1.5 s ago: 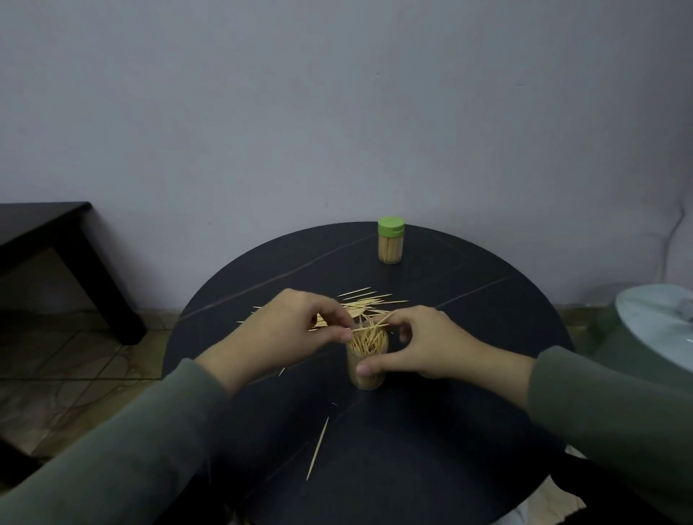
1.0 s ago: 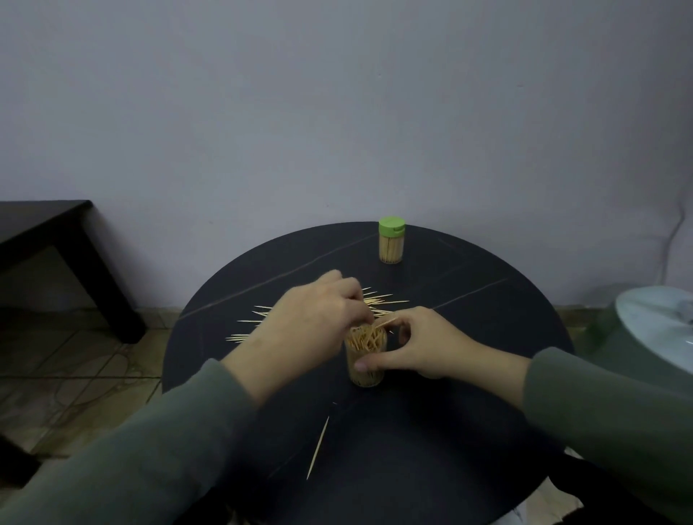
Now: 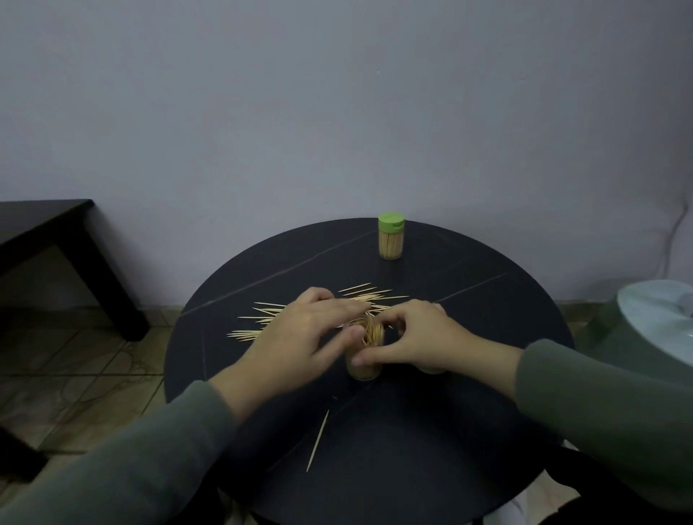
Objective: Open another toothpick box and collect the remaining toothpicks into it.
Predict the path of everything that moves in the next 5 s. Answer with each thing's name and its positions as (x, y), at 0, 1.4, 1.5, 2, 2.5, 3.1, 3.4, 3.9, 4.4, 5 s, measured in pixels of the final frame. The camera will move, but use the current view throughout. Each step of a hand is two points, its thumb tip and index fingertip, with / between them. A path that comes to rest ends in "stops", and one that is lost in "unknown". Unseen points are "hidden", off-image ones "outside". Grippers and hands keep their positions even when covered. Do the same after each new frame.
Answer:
single wooden toothpick: (318, 441) (298, 394) (312, 369) hidden hidden hidden hidden hidden hidden hidden
small bunch of toothpicks: hidden hidden hidden (324, 311) (333, 311) (340, 307) (336, 300) (330, 268) (354, 317) (358, 324)
small bunch of toothpicks: hidden hidden hidden (364, 299) (360, 306) (371, 297) (383, 291) (367, 262) (366, 298) (366, 322)
left hand: (361, 326)/(370, 302) (312, 389)/(311, 386) (310, 364)/(311, 363) (320, 317)/(321, 297) (333, 306)/(334, 300) (336, 301)/(337, 294) (332, 293)/(333, 289) (338, 263)/(341, 267) (363, 315)/(363, 314) (367, 312)/(370, 311)
right hand: (350, 351)/(356, 327) (370, 312)/(374, 308) (370, 308)/(372, 307) (363, 302)/(351, 282) (364, 300)/(361, 299) (374, 292)/(373, 287) (386, 291)/(386, 284) (368, 276)/(364, 267) (364, 309)/(351, 301) (362, 332)/(352, 299)

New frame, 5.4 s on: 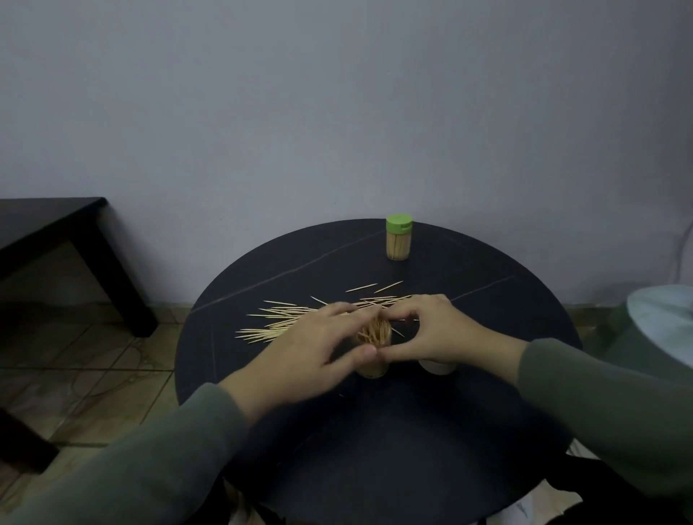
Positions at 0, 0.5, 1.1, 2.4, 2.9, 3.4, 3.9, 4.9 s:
small bunch of toothpicks: hidden hidden hidden (349, 308) (350, 309) (359, 296) (359, 284) hidden
small bunch of toothpicks: hidden hidden hidden (378, 305) (384, 306) (395, 293) (376, 287) hidden
left hand: (378, 346)/(385, 302) (393, 364)/(393, 308) (371, 331)/(380, 301) (347, 301)/(345, 297) (347, 302)/(349, 294) (352, 290)/(354, 287) (358, 284)/(368, 282) (380, 338)/(390, 312)
right hand: (370, 351)/(361, 323) (371, 347)/(362, 323) (370, 353)/(362, 314) (381, 299)/(378, 300) (388, 299)/(387, 301) (400, 293)/(395, 291) (375, 299)/(366, 289) (369, 346)/(365, 327)

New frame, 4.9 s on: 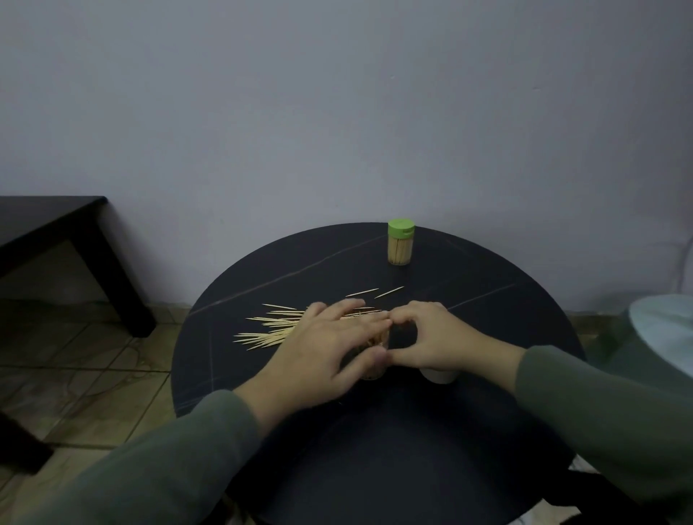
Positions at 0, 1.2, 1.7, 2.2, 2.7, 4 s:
small bunch of toothpicks: hidden (299, 324) (301, 325) (312, 319) (324, 317) (349, 270)
small bunch of toothpicks: hidden hidden (352, 317) (344, 318) (362, 313) (382, 268)
left hand: (381, 346)/(390, 319) (313, 385)/(306, 372) (296, 339)/(297, 335) (307, 320)/(313, 306) (324, 313)/(324, 309) (350, 275)/(359, 267)
right hand: (369, 354)/(365, 334) (375, 324)/(365, 311) (357, 312)/(354, 308) (345, 312)/(337, 308) (363, 308)/(362, 309) (377, 270)/(369, 264)

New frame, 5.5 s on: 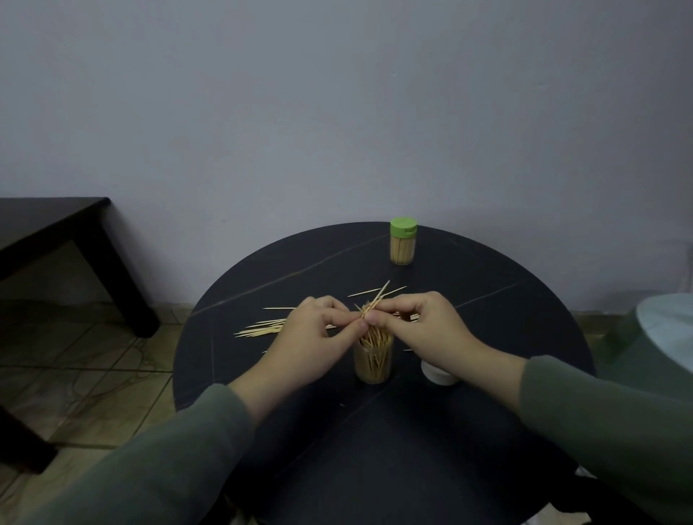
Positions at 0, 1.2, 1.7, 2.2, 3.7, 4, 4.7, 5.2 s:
small bunch of toothpicks: hidden hidden hidden hidden (327, 323) (324, 324) (340, 318) (342, 318)
left hand: (367, 322)/(377, 325) (389, 366)/(394, 310) (394, 331)/(395, 330) (358, 330)/(368, 308) (330, 342)/(328, 344) (327, 334)/(322, 309) (335, 314)/(337, 312) (334, 314)/(334, 302)
right hand: (367, 316)/(359, 307) (366, 353)/(365, 327) (363, 363)/(370, 348) (358, 364)/(355, 339) (403, 333)/(402, 324) (408, 343)/(406, 332) (388, 310)/(384, 306) (395, 312)/(392, 301)

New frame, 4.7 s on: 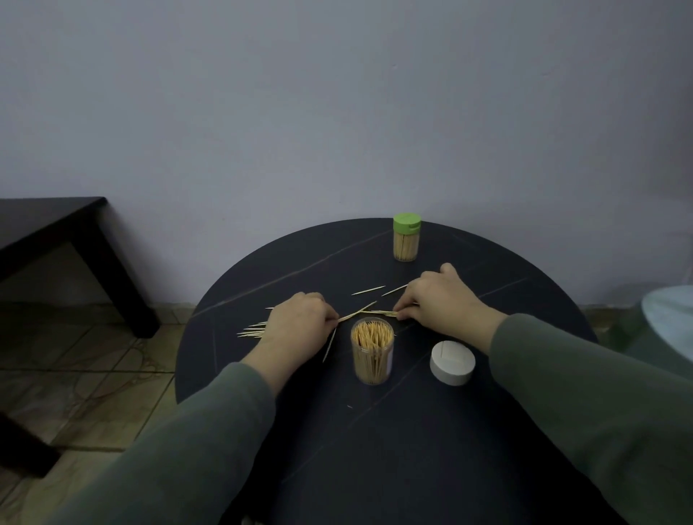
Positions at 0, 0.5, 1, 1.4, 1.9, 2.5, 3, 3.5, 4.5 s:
small bunch of toothpicks: (344, 317) (347, 317) (351, 291) (348, 273) (364, 306) (368, 335) hidden hidden hidden
small bunch of toothpicks: (390, 314) (391, 314) (391, 307) (391, 271) (375, 305) (379, 328) hidden hidden hidden
left hand: (339, 313)/(341, 310) (338, 314)/(337, 301) (340, 290)/(341, 287) (347, 272)/(358, 271) (366, 312)/(371, 311) (370, 314)/(369, 287) (369, 314)/(374, 290) (371, 322)/(373, 318) (390, 362)/(390, 311)
right hand: (393, 308)/(388, 304) (400, 310)/(397, 299) (396, 304)/(390, 297) (388, 274)/(381, 269) (373, 309)/(363, 302) (365, 324)/(360, 327) (371, 360)/(360, 295) (369, 362)/(358, 320) (375, 358)/(364, 326)

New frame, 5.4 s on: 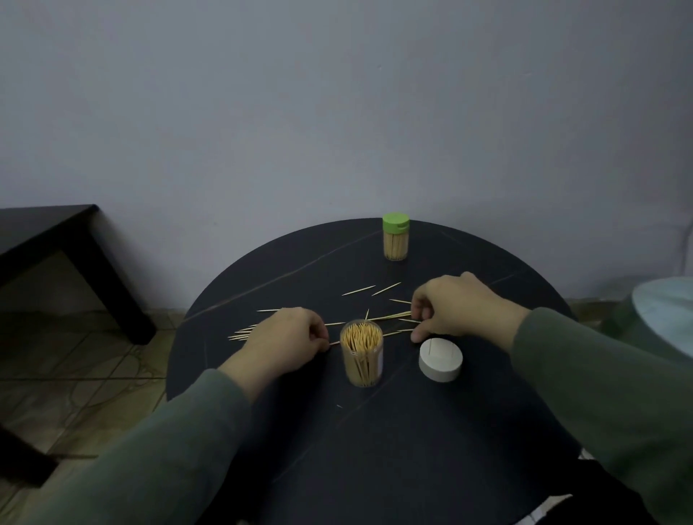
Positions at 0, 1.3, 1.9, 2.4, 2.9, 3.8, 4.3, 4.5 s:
small bunch of toothpicks: hidden (358, 310) (364, 304) (364, 312) (359, 303) (338, 284) (348, 325) (354, 324)
small bunch of toothpicks: (398, 315) (399, 307) (392, 305) (391, 308) (394, 307) (364, 291) (361, 316) (363, 322)
left hand: (326, 340)/(327, 341) (350, 308)/(357, 299) (359, 297)/(363, 293) (359, 310)/(358, 293) (349, 301)/(357, 294) (348, 293)/(344, 288) (356, 325)/(356, 307) (358, 317)/(363, 301)
right hand: (409, 332)/(413, 315) (399, 306)/(389, 285) (395, 299)/(390, 295) (402, 302)/(401, 294) (400, 304)/(397, 295) (358, 289)/(346, 291) (357, 318)/(352, 315) (360, 320)/(355, 308)

